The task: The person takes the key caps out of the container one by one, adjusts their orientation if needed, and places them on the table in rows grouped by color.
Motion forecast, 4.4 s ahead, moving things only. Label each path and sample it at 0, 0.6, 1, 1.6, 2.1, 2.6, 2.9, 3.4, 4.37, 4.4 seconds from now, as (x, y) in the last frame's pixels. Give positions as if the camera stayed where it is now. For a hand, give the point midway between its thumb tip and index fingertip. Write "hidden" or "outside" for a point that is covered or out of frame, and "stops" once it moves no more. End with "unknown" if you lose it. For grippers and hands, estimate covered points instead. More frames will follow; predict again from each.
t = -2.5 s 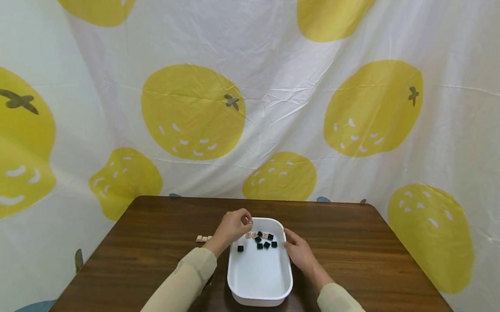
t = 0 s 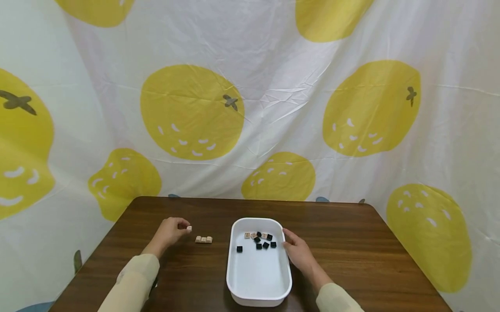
beige key cap: (189, 228) (192, 238) stops
left hand: (197, 224) (199, 233) (201, 234) (199, 232) (212, 222) (244, 219) (252, 224) (251, 231) stops

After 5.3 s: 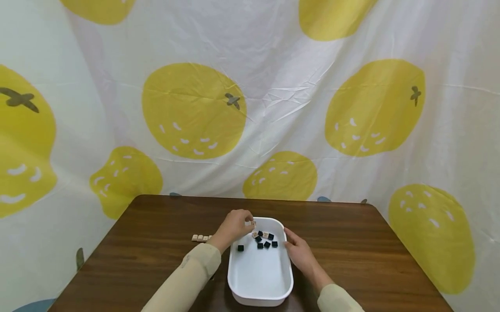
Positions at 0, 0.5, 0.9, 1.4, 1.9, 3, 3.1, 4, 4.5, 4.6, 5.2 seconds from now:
beige key cap: (254, 224) (254, 224) (254, 224) (254, 221) (254, 224) (277, 271) (277, 271) (275, 258) (261, 232) (259, 231) (251, 221)
left hand: (257, 220) (256, 220) (255, 220) (256, 219) (255, 221) (275, 252) (277, 257) (275, 254) (264, 230) (262, 228) (256, 218)

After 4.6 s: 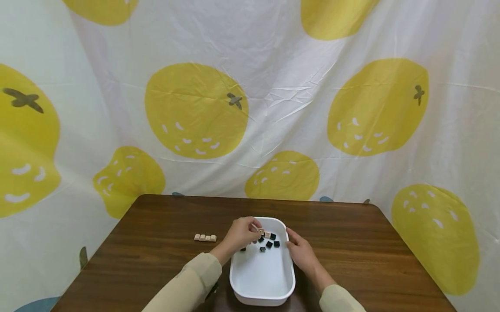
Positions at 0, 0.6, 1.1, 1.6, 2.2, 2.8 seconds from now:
beige key cap: (261, 231) (253, 220) (225, 218) (192, 225) (190, 236) (192, 237)
left hand: (264, 228) (258, 218) (231, 214) (200, 220) (197, 231) (199, 232)

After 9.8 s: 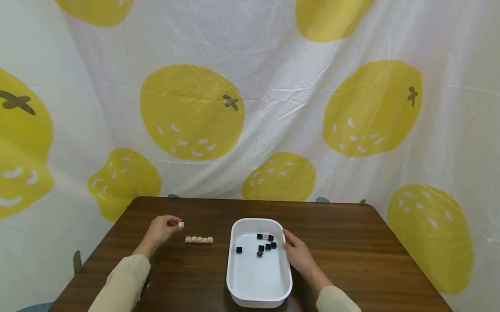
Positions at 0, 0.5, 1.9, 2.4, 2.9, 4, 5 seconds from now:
beige key cap: (181, 224) (180, 235) (184, 240) stops
left hand: (188, 222) (187, 232) (191, 231) (224, 211) (266, 217) (265, 236) (267, 235)

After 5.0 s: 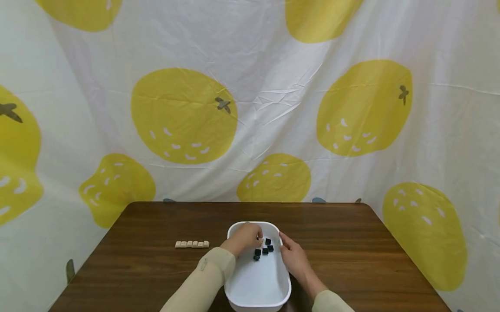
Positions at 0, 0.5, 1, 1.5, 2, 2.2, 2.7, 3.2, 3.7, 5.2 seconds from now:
beige key cap: (262, 241) (259, 236) (257, 233) (253, 230) (246, 225) (240, 223) (214, 219) (181, 222) (167, 238) (173, 244)
left hand: (263, 237) (261, 233) (259, 230) (256, 227) (250, 221) (245, 218) (220, 215) (190, 219) (176, 233) (181, 237)

